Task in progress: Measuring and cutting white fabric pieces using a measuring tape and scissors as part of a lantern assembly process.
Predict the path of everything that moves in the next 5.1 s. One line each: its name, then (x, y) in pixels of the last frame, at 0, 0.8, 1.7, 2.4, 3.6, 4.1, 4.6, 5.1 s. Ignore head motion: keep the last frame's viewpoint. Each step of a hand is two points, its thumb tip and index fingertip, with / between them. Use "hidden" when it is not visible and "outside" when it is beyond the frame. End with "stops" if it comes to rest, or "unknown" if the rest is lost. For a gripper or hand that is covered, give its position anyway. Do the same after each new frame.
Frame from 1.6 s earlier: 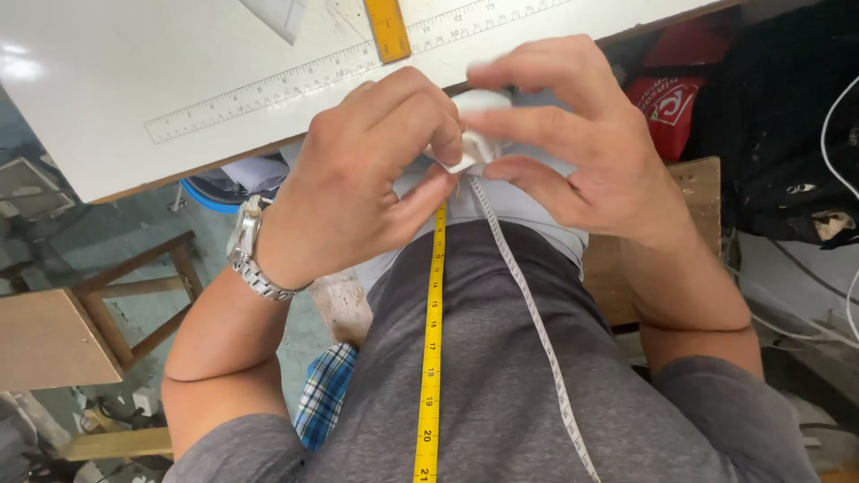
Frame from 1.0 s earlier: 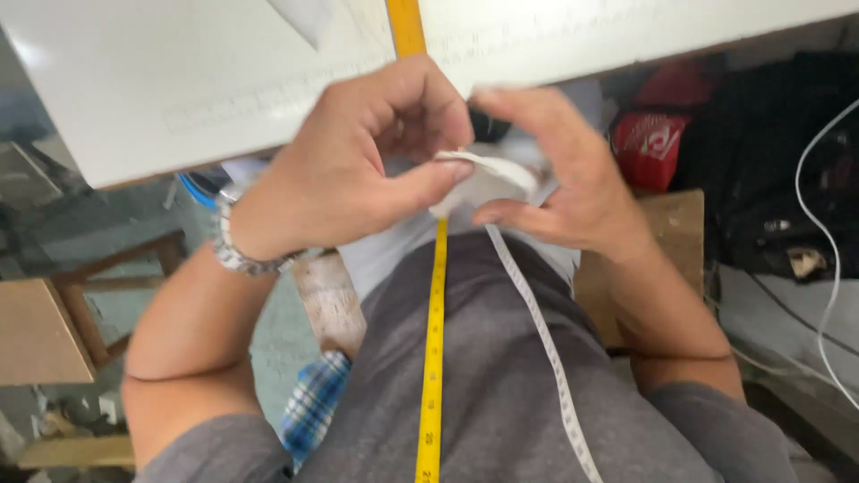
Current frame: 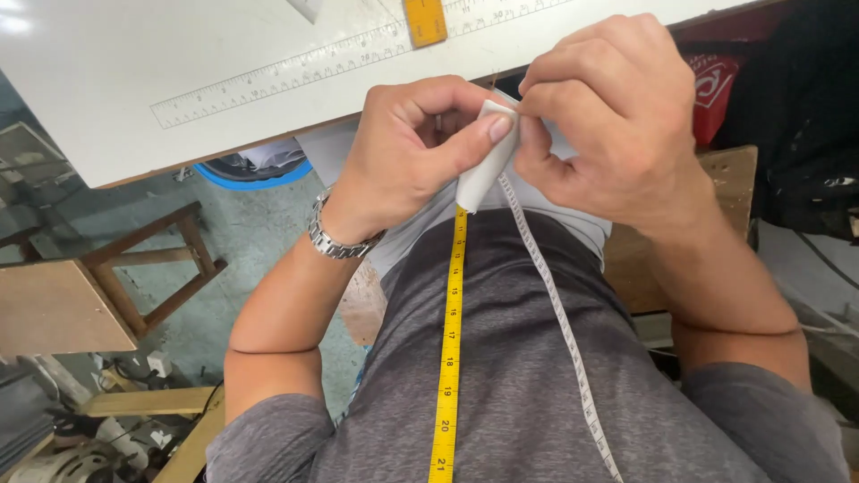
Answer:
white fabric piece: (486, 150) (496, 156) (491, 147) (472, 161) (486, 129) (493, 137) (494, 123) (505, 127)
left hand: (506, 124)/(512, 122) (509, 134)/(511, 135) (529, 157)/(524, 122) (493, 173)/(500, 162) (489, 180)/(488, 184) (508, 176)/(492, 183) (515, 191)/(503, 192) (517, 195)/(505, 196)
right hand: (528, 93)/(537, 102) (582, 103)/(586, 104) (536, 142)/(536, 128) (506, 166)/(502, 125) (537, 150)/(542, 169) (594, 156)/(598, 161) (547, 155)/(557, 170) (556, 156)/(555, 174)

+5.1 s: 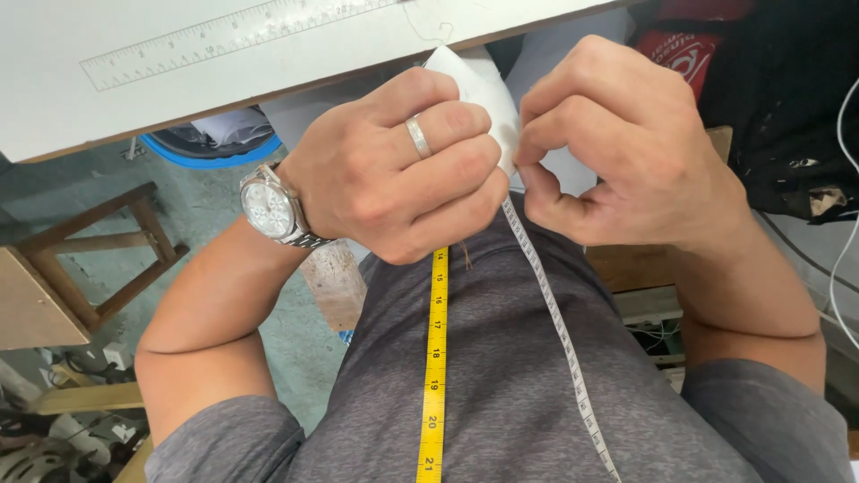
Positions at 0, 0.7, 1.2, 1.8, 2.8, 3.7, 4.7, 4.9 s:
white fabric piece: (483, 101) (483, 110) (489, 105) (490, 116) (479, 123) (394, 98) (397, 51) (407, 42)
left hand: (496, 175)/(483, 176) (495, 170)/(480, 174) (498, 168)/(479, 176) (497, 169)/(474, 177) (485, 175)/(468, 177) (445, 65)/(393, 2) (457, 35)/(413, 100) (469, 37)/(456, 78)
right hand: (535, 134)/(535, 154) (580, 135)/(583, 137) (527, 139)/(535, 156) (569, 118)/(577, 119) (565, 143)/(567, 142) (473, 107)/(466, 80) (510, 12)/(519, 5) outside/(524, 14)

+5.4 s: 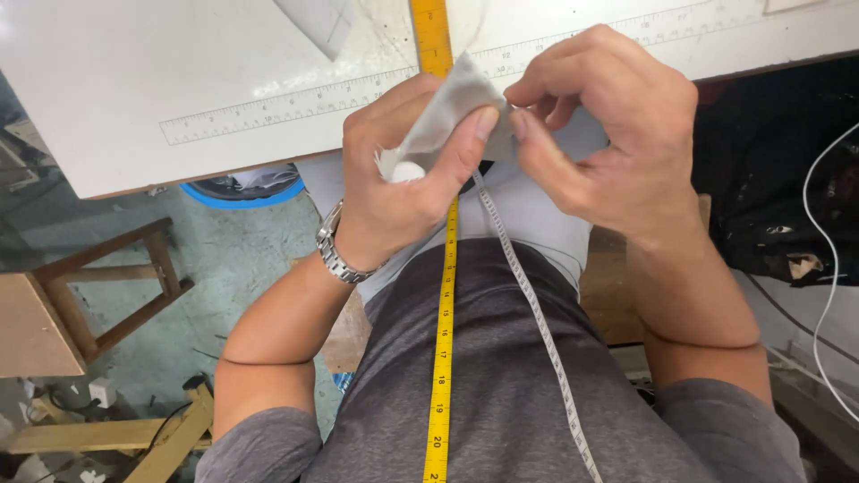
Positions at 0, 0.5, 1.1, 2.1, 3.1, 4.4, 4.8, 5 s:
white fabric piece: (450, 121) (464, 125) (458, 119) (478, 131) (513, 108) (460, 74) (443, 84) (430, 90)
left hand: (492, 113)/(489, 129) (507, 121)/(512, 113) (497, 114)/(497, 115) (513, 125)/(483, 154) (543, 175)/(549, 191) (488, 109)/(474, 152) (478, 120)/(468, 170) (467, 122)/(453, 169)
right hand: (518, 98)/(520, 100) (534, 97)/(521, 96) (524, 96)/(533, 102) (607, 137)/(596, 142) (615, 140)/(616, 160) (543, 128)/(553, 157) (539, 110)/(546, 126) (558, 116)/(558, 136)

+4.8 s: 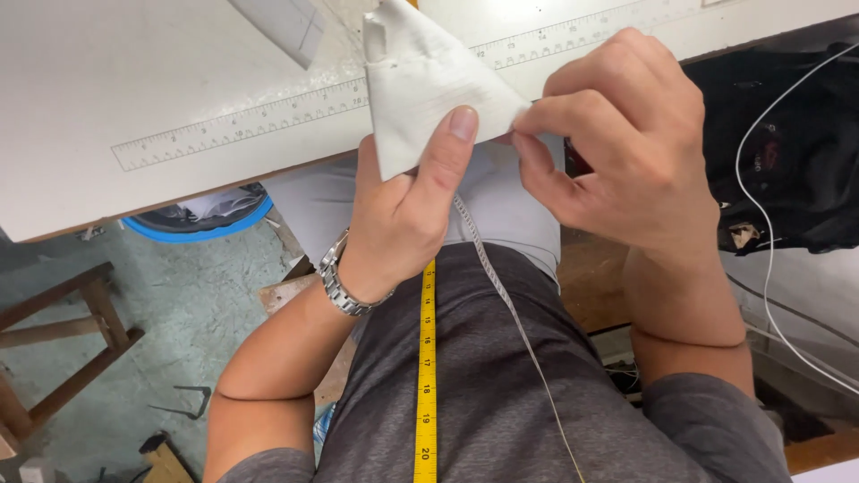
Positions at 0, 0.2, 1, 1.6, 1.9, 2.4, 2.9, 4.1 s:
white fabric piece: (429, 87) (421, 93) (483, 146) (446, 118) (436, 148) (429, 117) (438, 143) (386, 170)
left hand: (473, 118)/(462, 170) (462, 121)/(448, 171) (499, 149)/(510, 184) (374, 180)/(394, 148) (489, 146)/(481, 106) (495, 119)/(485, 98) (496, 124)/(490, 113) (483, 161)/(480, 141)
right hand: (522, 107)/(532, 122) (538, 113)/(542, 131) (559, 192)/(571, 184) (506, 124)/(484, 115) (511, 149)/(494, 144) (529, 121)/(552, 116) (514, 113)/(533, 115) (477, 175)/(488, 130)

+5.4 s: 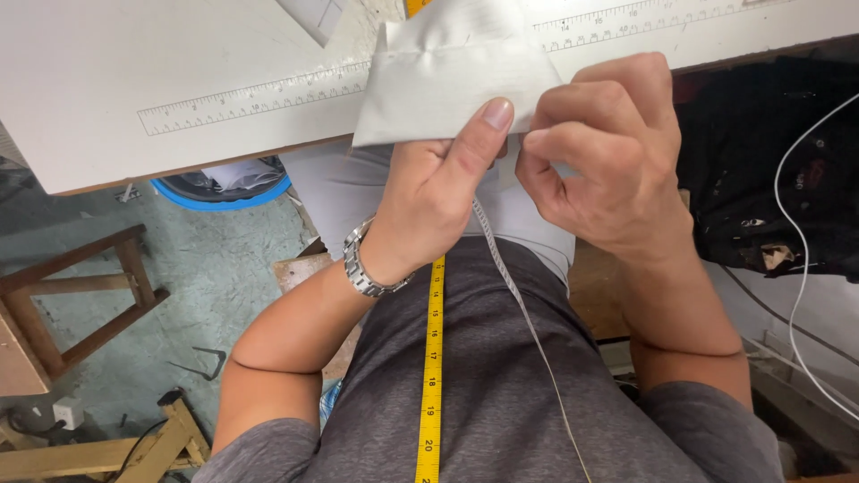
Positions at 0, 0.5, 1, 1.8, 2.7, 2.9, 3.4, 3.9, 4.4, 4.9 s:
white fabric piece: (456, 78) (456, 73) (454, 78) (444, 83) (439, 95) (442, 91) (448, 93) (464, 85) (443, 109) (482, 98)
left hand: (503, 108)/(471, 172) (492, 89)/(500, 155) (487, 93)/(496, 153) (513, 113)/(512, 134) (522, 115)/(501, 146) (515, 114)/(519, 109) (528, 119)/(525, 119) (543, 117)/(529, 146) (513, 123)/(516, 114) (440, 176)/(440, 150)
right hand: (542, 111)/(542, 138) (553, 91)/(553, 122) (548, 105)/(574, 106) (547, 126)/(596, 163) (544, 101)/(554, 116) (582, 120)/(650, 99) (550, 118)/(578, 120) (582, 153)/(632, 105) (567, 145)/(562, 150) (552, 114)/(533, 91)

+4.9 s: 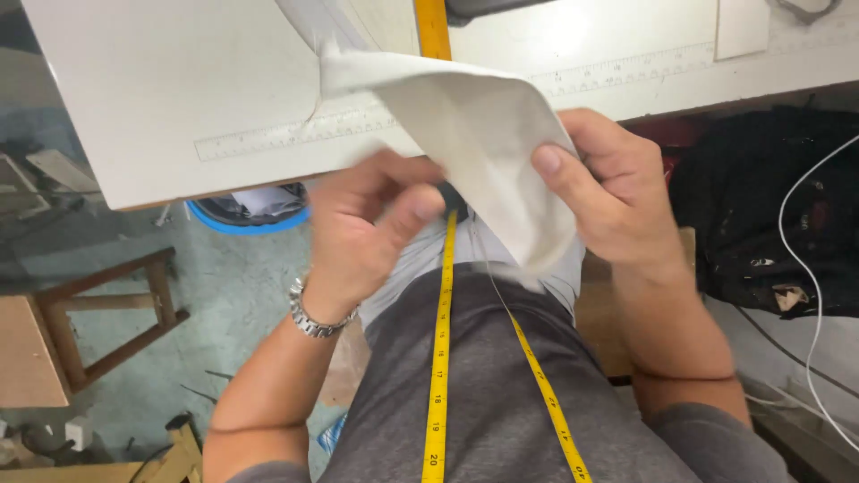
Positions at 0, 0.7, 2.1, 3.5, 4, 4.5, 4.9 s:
white fabric piece: (476, 141) (410, 140) (409, 146) (414, 171) (404, 142) (405, 136) (423, 122)
left hand: (437, 204)/(439, 184) (486, 165)/(476, 152) (477, 164)/(472, 158) (493, 179)/(494, 163) (489, 166)/(488, 153) (481, 171)/(483, 152) (502, 157)/(501, 142)
right hand: (536, 154)/(521, 135) (531, 182)/(533, 160) (527, 160)/(524, 159) (523, 142)/(526, 144) (515, 132)/(520, 141) (565, 134)/(567, 140) (537, 167)/(545, 169)

